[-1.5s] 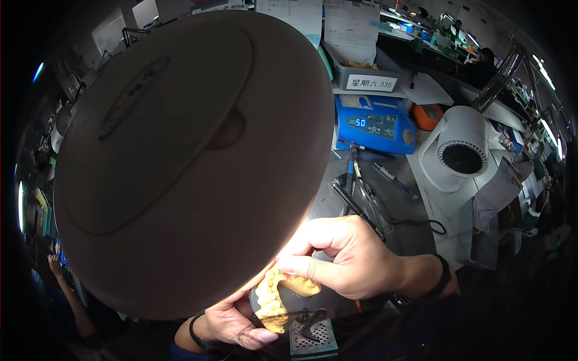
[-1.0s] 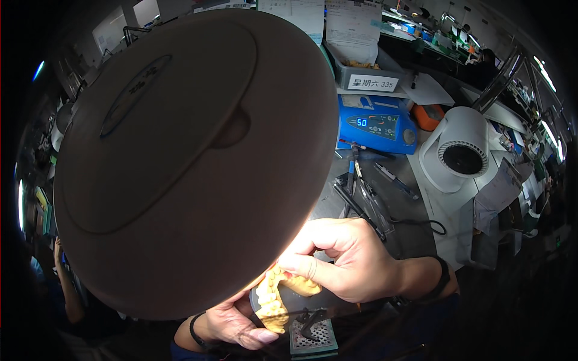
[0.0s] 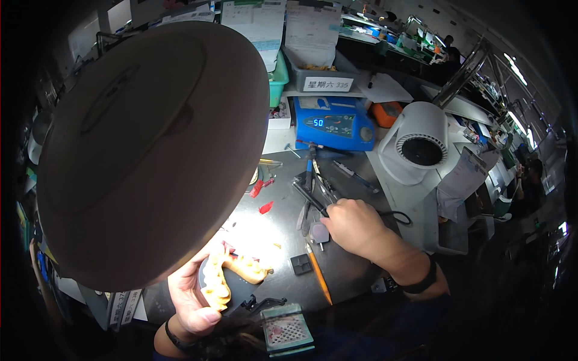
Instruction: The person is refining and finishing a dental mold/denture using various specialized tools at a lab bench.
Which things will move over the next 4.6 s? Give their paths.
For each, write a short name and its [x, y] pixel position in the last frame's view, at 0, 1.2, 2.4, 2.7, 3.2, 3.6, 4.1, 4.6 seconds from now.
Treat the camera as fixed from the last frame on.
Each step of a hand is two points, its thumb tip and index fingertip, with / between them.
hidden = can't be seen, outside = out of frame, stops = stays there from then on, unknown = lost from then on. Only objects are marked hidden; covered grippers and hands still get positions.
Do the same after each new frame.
yellow dental model: [228, 275] [247, 297] [255, 299] [253, 299] [255, 299] [256, 299] [252, 293] [210, 307]
black curing light pen: [314, 202] [266, 167] [325, 210] [324, 215] [339, 222] [343, 222] [333, 207] [354, 247]
left hand: [215, 315]/[216, 242] [222, 339]/[250, 268] [229, 334]/[255, 269] [228, 335]/[256, 270] [230, 336]/[257, 271] [231, 336]/[256, 271] [227, 333]/[248, 262] [226, 330]/[192, 294]
right hand: [324, 222]/[335, 221] [284, 282]/[285, 247] [280, 296]/[283, 256] [280, 301]/[283, 261] [279, 304]/[282, 265] [279, 301]/[280, 260] [280, 267]/[279, 236] [342, 259]/[341, 253]

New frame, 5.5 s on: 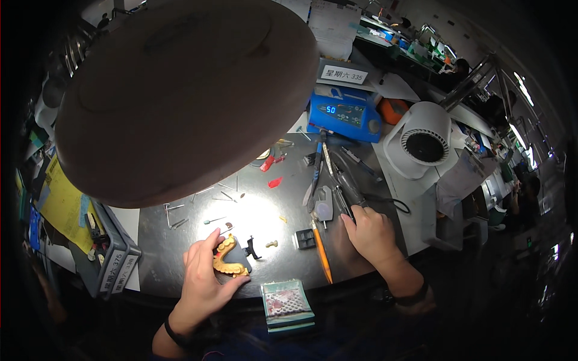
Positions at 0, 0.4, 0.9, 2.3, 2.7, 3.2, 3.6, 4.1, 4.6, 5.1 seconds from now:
small ivory dental bridge: [272, 244] [270, 245] [271, 253] [204, 271] [218, 291] [298, 319] [348, 327] [329, 327] [304, 326] [271, 322]
crumpled white tissue: hidden hidden hidden hidden hidden hidden [364, 297] [355, 317] [356, 312] [361, 284]
left hand: [243, 281]/[218, 228] [245, 275]/[220, 223] [267, 284]/[250, 257] [205, 274]/[199, 266] [217, 294]/[210, 286] [310, 357]/[315, 353] [340, 330]/[342, 324] [349, 332]/[354, 332] [353, 331]/[353, 333] [266, 325]/[259, 321]
right hand: [343, 218]/[355, 215] [282, 251]/[285, 245] [278, 259]/[273, 255] [293, 209]/[296, 194] [376, 273]/[378, 264] [362, 281]/[368, 277] [374, 304]/[378, 299] [354, 330]/[357, 327] [355, 327]/[358, 324] [363, 286]/[364, 280]

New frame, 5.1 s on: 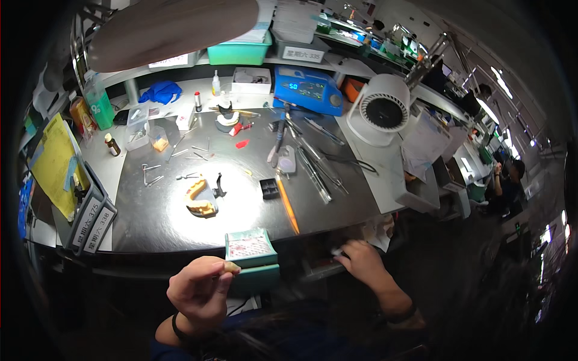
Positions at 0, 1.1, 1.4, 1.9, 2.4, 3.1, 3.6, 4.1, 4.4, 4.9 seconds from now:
small ivory dental bridge: [231, 267] [211, 230] [211, 230] [211, 230] [211, 230] [211, 230] [211, 230] [219, 227] [232, 216] [247, 233]
crumpled white tissue: [337, 253] [326, 242] [323, 239] [341, 276] [341, 275] hidden hidden hidden hidden hidden
orange-handled craft knife: [287, 204] [383, 267] [385, 278] [372, 288] [385, 284] [378, 241] [269, 191] [262, 193] [272, 216] [282, 224]
left hand: [228, 278]/[219, 266] [322, 302]/[333, 290] [318, 258]/[317, 249] [329, 280]/[328, 263] [322, 275]/[332, 265] [256, 326]/[266, 318] [190, 228]/[185, 205] [215, 239]/[211, 228] [233, 235]/[225, 218] [247, 252]/[239, 236]
right hand: [339, 255]/[339, 248] [381, 272]/[383, 268] [385, 282]/[385, 279] [369, 291]/[367, 287] [388, 281]/[378, 280] [380, 250]/[375, 239] [247, 196]/[239, 182] [241, 204]/[228, 186] [246, 228]/[236, 207] [263, 231]/[256, 216]

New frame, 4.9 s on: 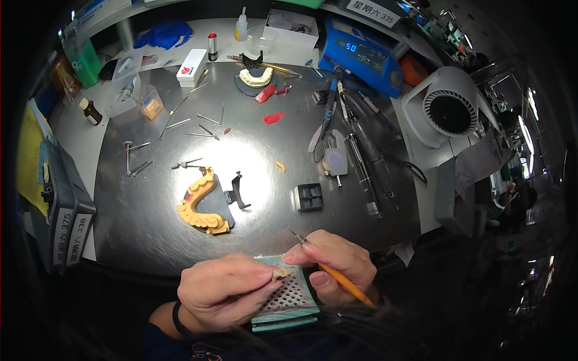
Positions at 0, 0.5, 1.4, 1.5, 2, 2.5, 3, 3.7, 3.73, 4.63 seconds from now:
small ivory dental bridge: [281, 273] [277, 272] [276, 272] [277, 273] [275, 274] [278, 273] [160, 235] [168, 218] [168, 218] [169, 227]
orange-handled craft knife: [334, 272] [336, 273] [348, 274] [349, 273] [347, 271] [352, 265] [350, 241] [304, 140] stops
grey rotary handpiece: [377, 162] [377, 162] [377, 162] [377, 162] [377, 162] [377, 162] [377, 162] [359, 144] [359, 145] [407, 246]
left hand: [275, 288]/[269, 273] [275, 288]/[270, 272] [275, 288]/[271, 276] [275, 288]/[271, 276] [272, 291]/[273, 277] [271, 290]/[274, 275] [152, 242]/[151, 233] [167, 223]/[160, 207] [164, 222]/[157, 205] [345, 246]/[373, 172]
right hand: [304, 274]/[297, 252] [314, 293]/[322, 277] [304, 284]/[320, 276] [309, 284]/[323, 274] [309, 288]/[322, 276] [314, 286]/[324, 272] [325, 212]/[325, 201] [353, 154]/[364, 147] [354, 165]/[367, 157] [370, 271]/[375, 230]

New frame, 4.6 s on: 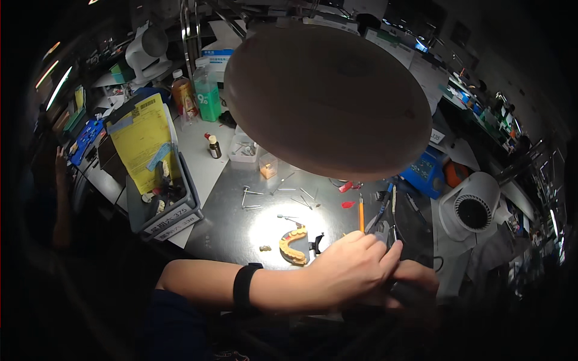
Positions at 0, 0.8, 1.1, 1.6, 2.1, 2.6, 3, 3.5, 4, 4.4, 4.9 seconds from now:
yellow dental model: [294, 246] [294, 246] [294, 246] [294, 246] [294, 246] [294, 246] [294, 246] [296, 243] [332, 237] stops
grey rotary handpiece: [405, 289] [414, 234] [407, 220] [408, 227] [412, 228] [407, 224] [420, 227] [422, 218] [422, 219] [372, 265] [366, 299]
left hand: [369, 285]/[394, 246] [264, 203]/[267, 199] [258, 196]/[261, 186] [267, 194]/[265, 182] [240, 162]/[241, 154] [241, 169]/[244, 164] [248, 216]/[246, 210] [296, 267]/[294, 220] [294, 255]/[300, 219] [335, 269]/[348, 245] [356, 279]/[349, 271]
right hand: [380, 300]/[388, 275] [429, 238]/[421, 224] [422, 223]/[415, 211] [419, 228]/[412, 217] [424, 230]/[418, 220] [423, 225]/[418, 216] [432, 226]/[426, 218] [434, 219]/[431, 211] [437, 220]/[432, 213] [369, 274]/[363, 253] [351, 174]/[344, 171]

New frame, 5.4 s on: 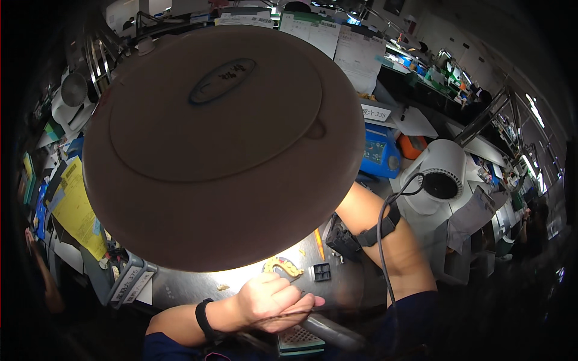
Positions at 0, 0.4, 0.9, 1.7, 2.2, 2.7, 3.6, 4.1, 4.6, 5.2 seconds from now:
grey rotary handpiece: [329, 330] [323, 337] [318, 342] [320, 348] [328, 348] [328, 346] [379, 275] [388, 275] [385, 288] [386, 307]
left hand: [315, 300]/[307, 297] [311, 302]/[306, 304] [304, 307]/[301, 308] [319, 323]/[311, 320] [321, 322]/[313, 319] [320, 319]/[311, 315] [256, 311]/[247, 294] [182, 255]/[175, 246] [225, 196]/[213, 185] [203, 181]/[191, 152]
right hand: [263, 180]/[257, 162] [313, 154]/[304, 147] [293, 175]/[284, 169] [319, 230]/[314, 218] [380, 236]/[386, 226] [361, 243]/[370, 235] [362, 290]/[358, 274] [390, 283]/[397, 267] [399, 293]/[392, 281] [399, 308]/[389, 302]

